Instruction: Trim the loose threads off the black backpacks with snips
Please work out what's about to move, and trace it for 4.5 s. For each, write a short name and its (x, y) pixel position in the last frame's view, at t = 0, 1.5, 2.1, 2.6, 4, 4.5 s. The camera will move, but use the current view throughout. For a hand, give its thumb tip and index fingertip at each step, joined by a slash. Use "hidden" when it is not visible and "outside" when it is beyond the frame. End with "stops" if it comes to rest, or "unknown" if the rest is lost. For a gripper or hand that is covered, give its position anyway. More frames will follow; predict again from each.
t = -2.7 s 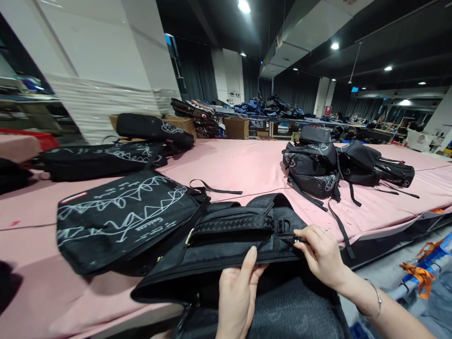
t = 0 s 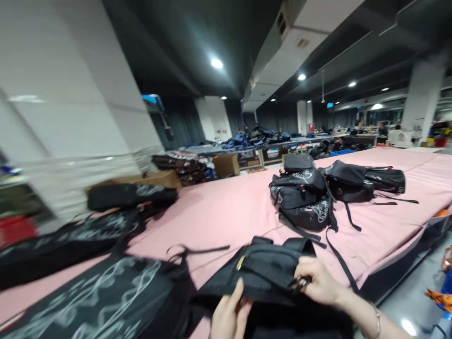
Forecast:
black backpack with white scribble print: (275, 301) outside outside outside outside outside
thread snips with red ribbon: (299, 282) (264, 267) (267, 270) (259, 271) outside outside
left hand: (249, 286)/(247, 292) (265, 337)/(275, 337) (270, 337)/(279, 337) (266, 335)/(273, 334) (208, 287)/(205, 296) (186, 329)/(190, 310)
right hand: (298, 284)/(300, 288) (263, 273)/(266, 270) (265, 278)/(267, 274) (260, 270)/(262, 269) (254, 336)/outside outside

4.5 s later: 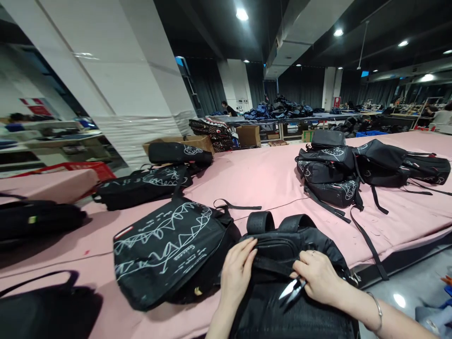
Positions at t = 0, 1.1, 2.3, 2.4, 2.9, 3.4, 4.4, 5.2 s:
black backpack with white scribble print: (291, 292) (294, 314) (290, 297) (291, 295) (297, 291) (290, 309) (286, 288) (298, 303)
thread snips with red ribbon: (292, 289) (293, 313) (325, 262) (326, 262) (338, 242) (324, 233) (332, 247) (341, 251)
left hand: (251, 252)/(251, 240) (262, 292)/(269, 287) (256, 282)/(255, 263) (255, 283)/(255, 267) (249, 276)/(253, 268) unknown
right hand: (296, 273)/(299, 277) (298, 284)/(300, 291) (324, 260)/(317, 261) (324, 259)/(317, 259) (328, 243)/(323, 244) (316, 238)/(318, 244) (327, 245)/(325, 253) (335, 251)/(333, 256)

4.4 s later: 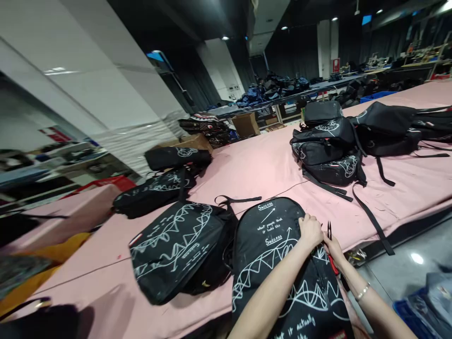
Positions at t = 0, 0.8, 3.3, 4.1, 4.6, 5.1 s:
black backpack with white scribble print: (282, 278) (294, 291) (300, 246) (282, 256) (270, 266) (268, 267)
thread snips with red ribbon: (329, 233) (338, 236) hidden (305, 301) (290, 287) (249, 306)
left hand: (322, 228)/(317, 227) (241, 264)/(246, 268) (285, 299)/(282, 287) (211, 336)/(213, 324) (233, 326)/(230, 310) (233, 323)/(235, 315)
right hand: (323, 231)/(322, 238) (331, 237)/(331, 241) unknown

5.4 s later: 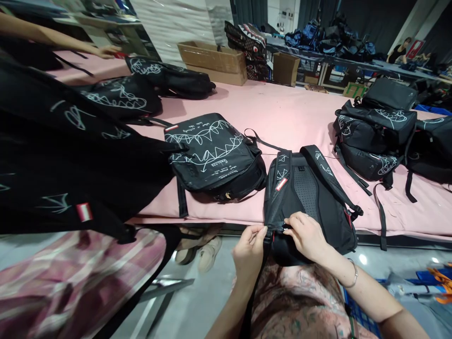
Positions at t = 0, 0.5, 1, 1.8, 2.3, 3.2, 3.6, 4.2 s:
thread snips with red ribbon: (281, 226) (280, 228) (281, 225) (284, 225) (289, 207) (275, 209) (274, 199) (280, 218)
right hand: (286, 230)/(286, 226) (286, 229)/(286, 230) (286, 227)/(286, 225) (288, 226)/(288, 224) (289, 214)/(289, 213) (264, 213)/(269, 217) (271, 203)/(274, 207) (285, 220)/(282, 217)

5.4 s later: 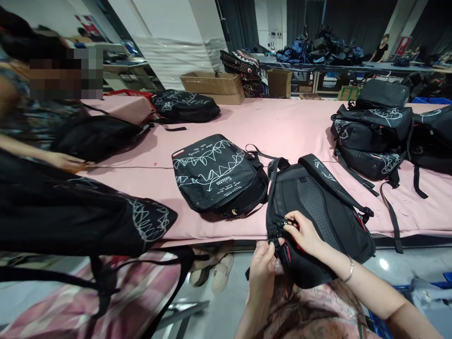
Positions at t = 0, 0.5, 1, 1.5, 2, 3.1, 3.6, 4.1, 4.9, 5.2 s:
thread snips with red ribbon: (287, 223) (294, 204) (293, 213) (288, 253) (289, 258) (290, 249) (292, 249) (309, 233) (288, 236) (285, 236)
left hand: (276, 244)/(279, 238) (269, 279)/(269, 263) unknown
right hand: (285, 228)/(284, 224) (283, 210)/(294, 214) (289, 218)/(291, 215) (293, 255)/(288, 250) (294, 259)/(290, 254) (299, 250)/(294, 244) (300, 248)/(296, 249) (298, 239)/(298, 231) (279, 243)/(278, 240) (276, 245)/(279, 243)

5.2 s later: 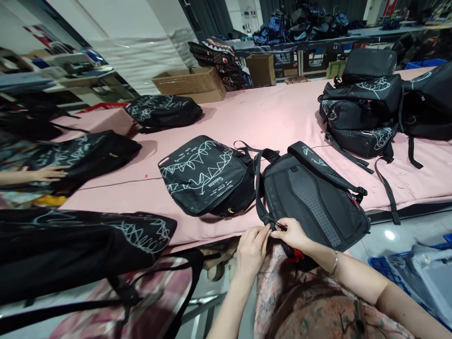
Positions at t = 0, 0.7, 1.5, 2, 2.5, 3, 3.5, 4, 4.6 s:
black backpack with white scribble print: (313, 202) (314, 202) (314, 204) (314, 204) (313, 204) (314, 203) (308, 204) (308, 211) (308, 209)
thread snips with red ribbon: (280, 226) (285, 227) (284, 231) (284, 231) (285, 228) (288, 228) (279, 226) (344, 196) (358, 198)
left hand: (269, 235)/(270, 227) (264, 226)/(270, 237) (279, 238)/(276, 234) (279, 238)/(276, 235) (276, 235)/(273, 234) (271, 229)/(267, 236) (264, 229)/(263, 227) (256, 236)/(257, 234) (296, 234)/(295, 226)
right hand: (272, 236)/(275, 234) (277, 236)/(278, 234) (292, 232)/(289, 233) (290, 231)/(289, 232) (289, 226)/(287, 230) (281, 233)/(279, 229) (269, 234)/(272, 232) (338, 198)/(333, 194) (349, 211)/(348, 203)

